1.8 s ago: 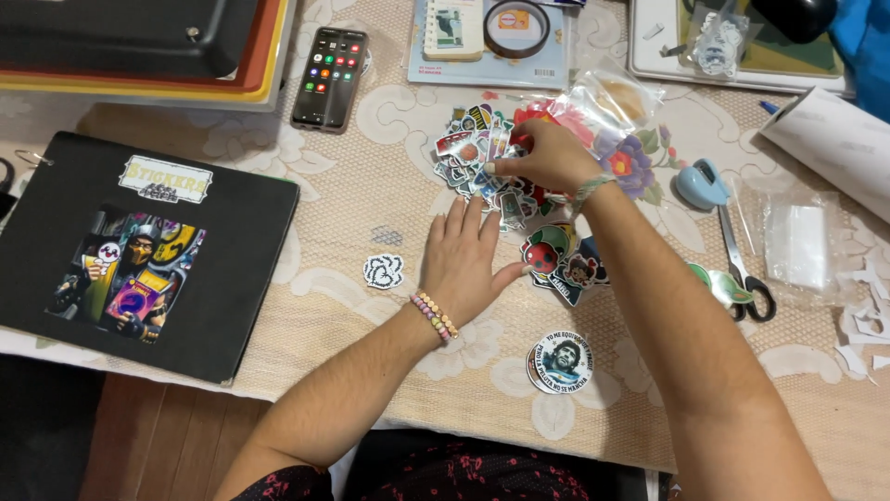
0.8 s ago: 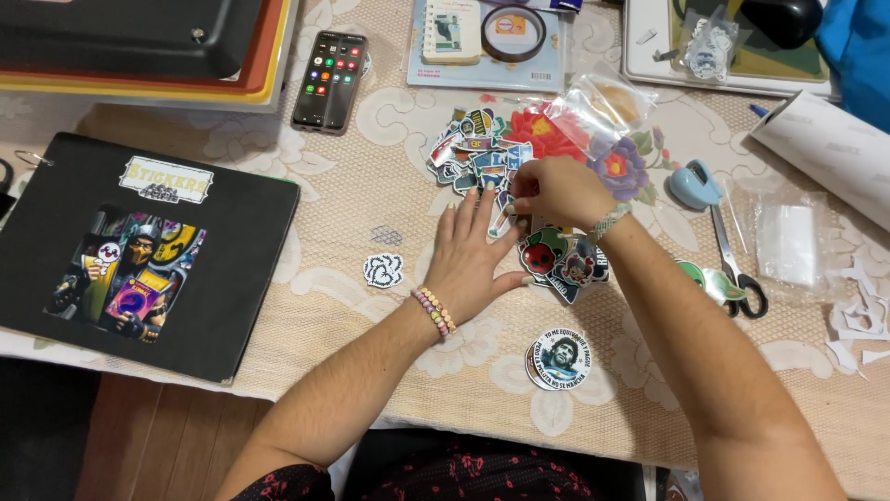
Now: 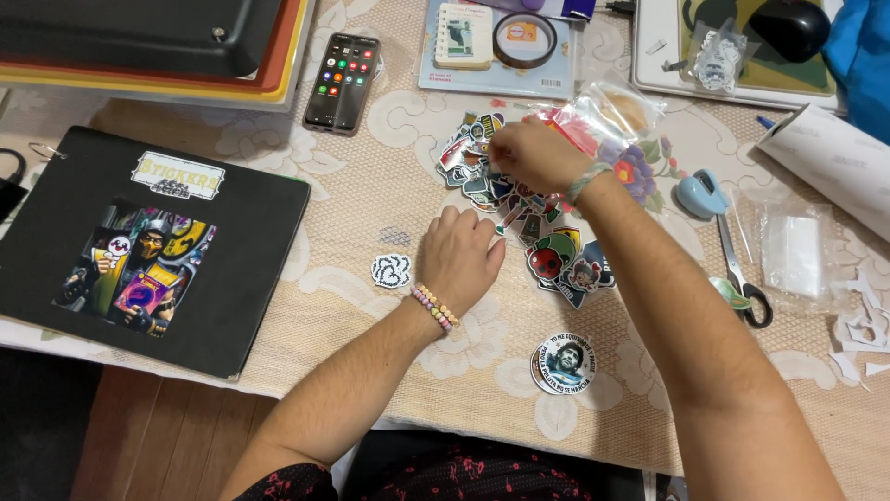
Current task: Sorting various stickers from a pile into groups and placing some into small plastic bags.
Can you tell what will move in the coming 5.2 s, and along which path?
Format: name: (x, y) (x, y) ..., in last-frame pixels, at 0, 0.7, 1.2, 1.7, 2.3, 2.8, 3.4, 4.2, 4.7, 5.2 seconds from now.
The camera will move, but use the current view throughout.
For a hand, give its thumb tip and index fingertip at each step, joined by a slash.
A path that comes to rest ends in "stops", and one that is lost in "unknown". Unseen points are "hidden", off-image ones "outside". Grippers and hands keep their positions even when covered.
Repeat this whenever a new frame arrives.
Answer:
narrow red, white and green sticker: hidden (476, 213) (400, 273) (440, 203) (509, 227) (504, 232) (495, 228) (404, 265) (395, 268) (395, 268)
left hand: (503, 245)/(484, 245) (538, 292)/(515, 307) (543, 334)/(517, 335) (550, 320)/(521, 324) (516, 241)/(513, 224) (492, 233)/(485, 225) (499, 251)/(489, 231) (392, 283)/(399, 258) (440, 195)/(424, 171) (512, 218)/(527, 182)
right hand: (495, 165)/(493, 163) (484, 211)/(485, 197) (415, 252)/(405, 243) (462, 195)/(449, 178) (540, 233)/(535, 212) (531, 223)/(517, 212) (508, 226)/(503, 215) (535, 154)/(531, 140) (494, 165)/(502, 120) (546, 210)/(556, 179)

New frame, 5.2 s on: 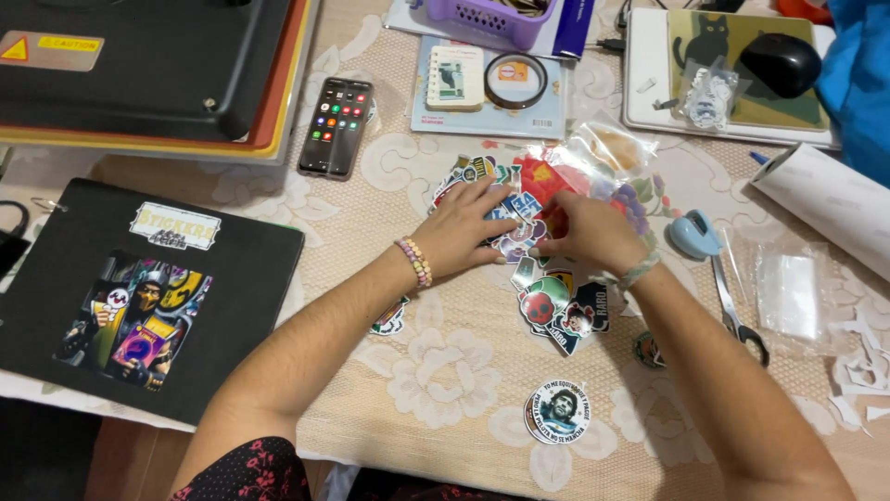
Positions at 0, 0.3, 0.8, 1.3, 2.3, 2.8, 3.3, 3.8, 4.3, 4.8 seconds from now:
purple sticker: (523, 235) (529, 233) (506, 225) (464, 218) (502, 232) (536, 268) (550, 325) stops
round blue striped sticker: hidden hidden (529, 222) (527, 239) (560, 265) (611, 283) (600, 318) (596, 321) (604, 320) (604, 320)
left hand: (503, 262)/(518, 225) (490, 254)/(499, 200) (514, 233)/(521, 214) (488, 237)/(477, 220) (513, 244)/(514, 237) (527, 268)/(537, 271) (552, 323)/(554, 310) (505, 290)/(508, 279) (509, 283)/(502, 255) (509, 258)/(489, 245)
right hand: (537, 253)/(547, 219) (542, 247)/(549, 233) (542, 238)/(538, 227) (533, 250)/(530, 239) (569, 268)/(566, 272) (622, 292)/(616, 272) (610, 324)/(606, 311) (587, 311)/(582, 295) (530, 271)/(536, 219) (522, 258)/(528, 222)

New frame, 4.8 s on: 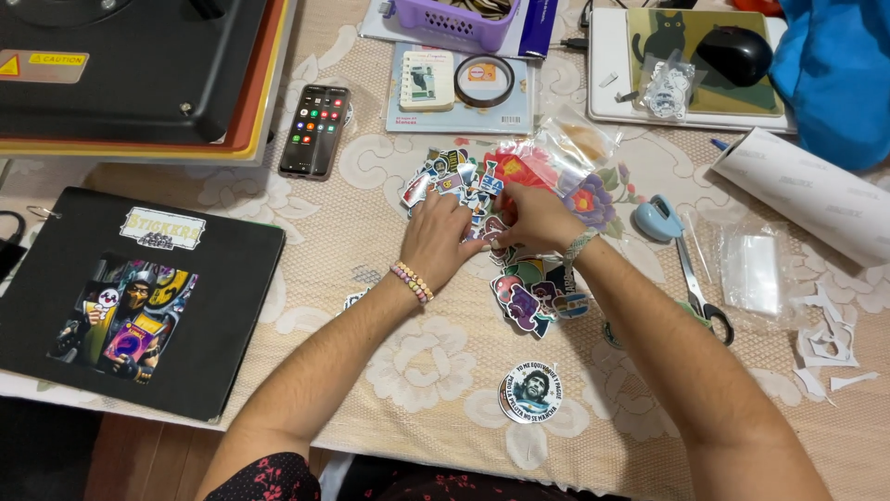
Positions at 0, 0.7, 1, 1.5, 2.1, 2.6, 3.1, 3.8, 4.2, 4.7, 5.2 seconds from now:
dark red oval sticker: (501, 223) (532, 219) (559, 259) (552, 293) stops
small gray-green sticker: hidden (509, 241) (491, 287) stops
green and navy sticker with white back: hidden hidden hidden hidden hidden (460, 210) (458, 218) (457, 216) (487, 225) (464, 222) (463, 218)
left hand: (482, 248)/(461, 236) (509, 253)/(507, 235) (481, 239)/(499, 235) (466, 252)/(473, 246) (451, 196)/(453, 189) (442, 194)/(451, 187) (435, 195)/(448, 186) (434, 193)/(444, 180) (446, 207)/(443, 178) (471, 228)/(474, 217) (470, 223)/(458, 215)
right hand: (494, 248)/(500, 214) (528, 228)/(525, 212) (555, 268)/(546, 254) (529, 257)/(528, 241) (502, 221)/(497, 206) (491, 234)/(485, 222) (462, 244)/(468, 208) (468, 235)/(473, 198) (512, 221)/(508, 229) (483, 232)/(477, 235) (469, 246)/(475, 226)

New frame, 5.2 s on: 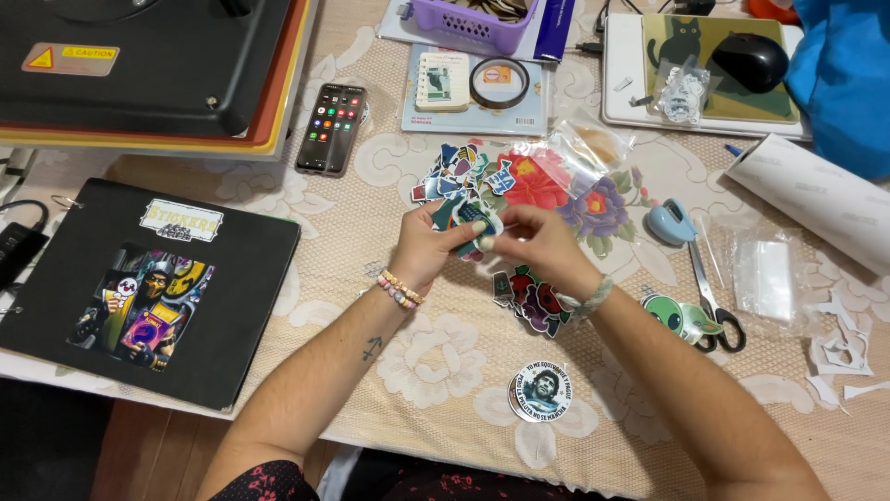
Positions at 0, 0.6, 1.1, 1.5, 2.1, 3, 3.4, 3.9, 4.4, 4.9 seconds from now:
green and navy sticker with white back: (477, 218) (503, 203) (498, 214) (534, 186) (506, 229) (497, 241) stops
teal rectangular sticker: (448, 214) (477, 211) (480, 213) (520, 207) (503, 248) hidden hidden hidden hidden hidden
green and yellow sticker: hidden hidden hidden (474, 211) (434, 184) (421, 160) (435, 173) (432, 180) (428, 190) (429, 191)
small bottle-shaped sticker: hidden hidden hidden hidden hidden hidden hidden (507, 218) (381, 299) (401, 298)
left hand: (484, 223)/(472, 215) (466, 227)/(465, 210) (474, 227)/(471, 216) (463, 222)/(459, 214) (447, 200)/(443, 178) (424, 168)/(429, 157) (432, 183)/(443, 170) (431, 187)/(444, 170) (437, 209)/(444, 175) (438, 204)/(443, 176)
right hand: (483, 246)/(489, 226) (507, 219)/(506, 219) (497, 223)/(501, 214) (531, 203)/(533, 195) (508, 241)/(508, 221) (491, 199)/(484, 181) (479, 218)/(477, 176) (516, 230)/(506, 202) (390, 308)/(383, 287) (424, 263)/(421, 253)

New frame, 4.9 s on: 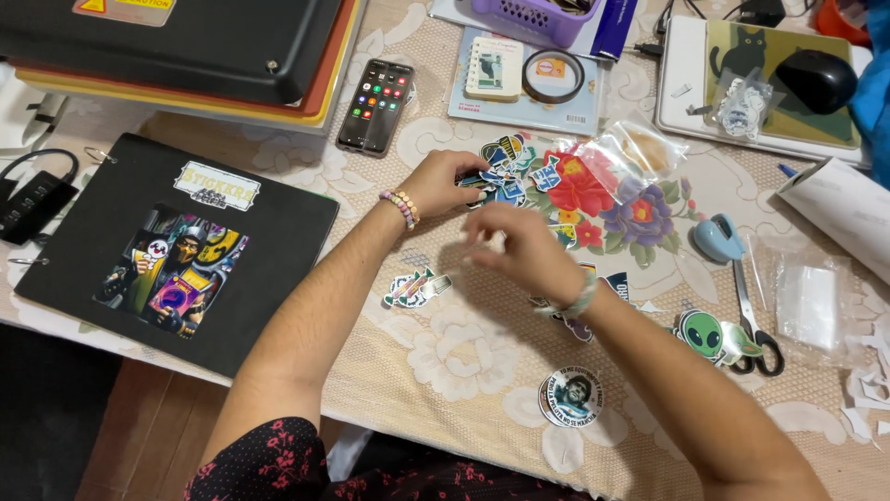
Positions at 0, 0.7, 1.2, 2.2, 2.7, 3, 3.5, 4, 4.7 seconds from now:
thin sticker with teal tip: hidden hidden hidden hidden hidden hidden hidden (467, 207) (435, 257)
left hand: (481, 194)/(488, 166) (479, 184)/(477, 149) (469, 182)/(464, 165) (459, 228)/(440, 205) (429, 217)/(432, 207) (412, 296)/(421, 269) (468, 200)/(456, 190) (466, 198)/(462, 195) (411, 260)/(418, 248)
right hand: (470, 254)/(469, 243) (552, 229)/(551, 217) (592, 237)/(596, 227) (617, 297)/(626, 265) (625, 284)/(631, 254) (606, 284)/(609, 256) (594, 276)/(595, 248) (615, 279)/(620, 253) (604, 285)/(610, 257)

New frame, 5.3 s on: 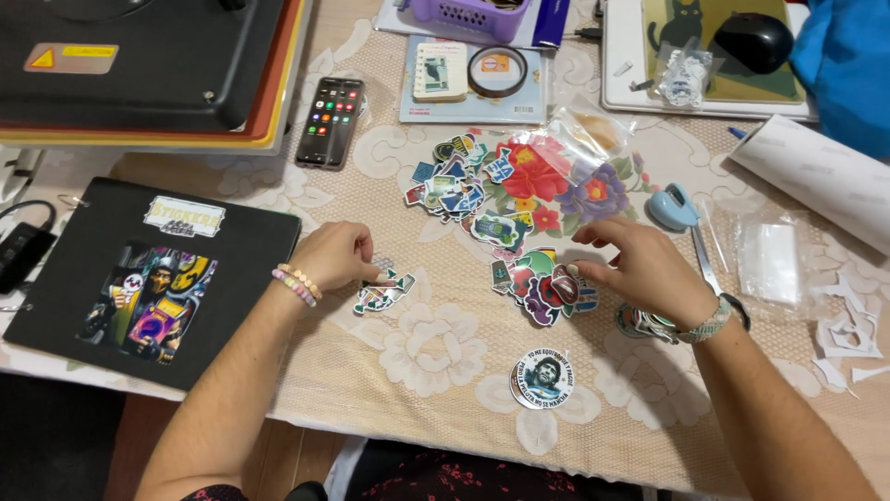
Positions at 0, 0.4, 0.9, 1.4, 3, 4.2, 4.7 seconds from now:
dark red oval sticker: (565, 288) (565, 288) (565, 288) (565, 288) (565, 288) (544, 270) hidden
left hand: (377, 279)/(365, 266) (511, 317)/(491, 303) (535, 323)/(525, 293) (532, 318)/(518, 293) (524, 302)/(510, 293) (539, 309)/(515, 298) (536, 304)/(513, 299)
right hand: (571, 265)/(580, 241) (601, 286)/(600, 261) (613, 291)/(609, 273) (615, 287)/(616, 267) outside (527, 285)/(534, 254) (530, 275)/(528, 259)

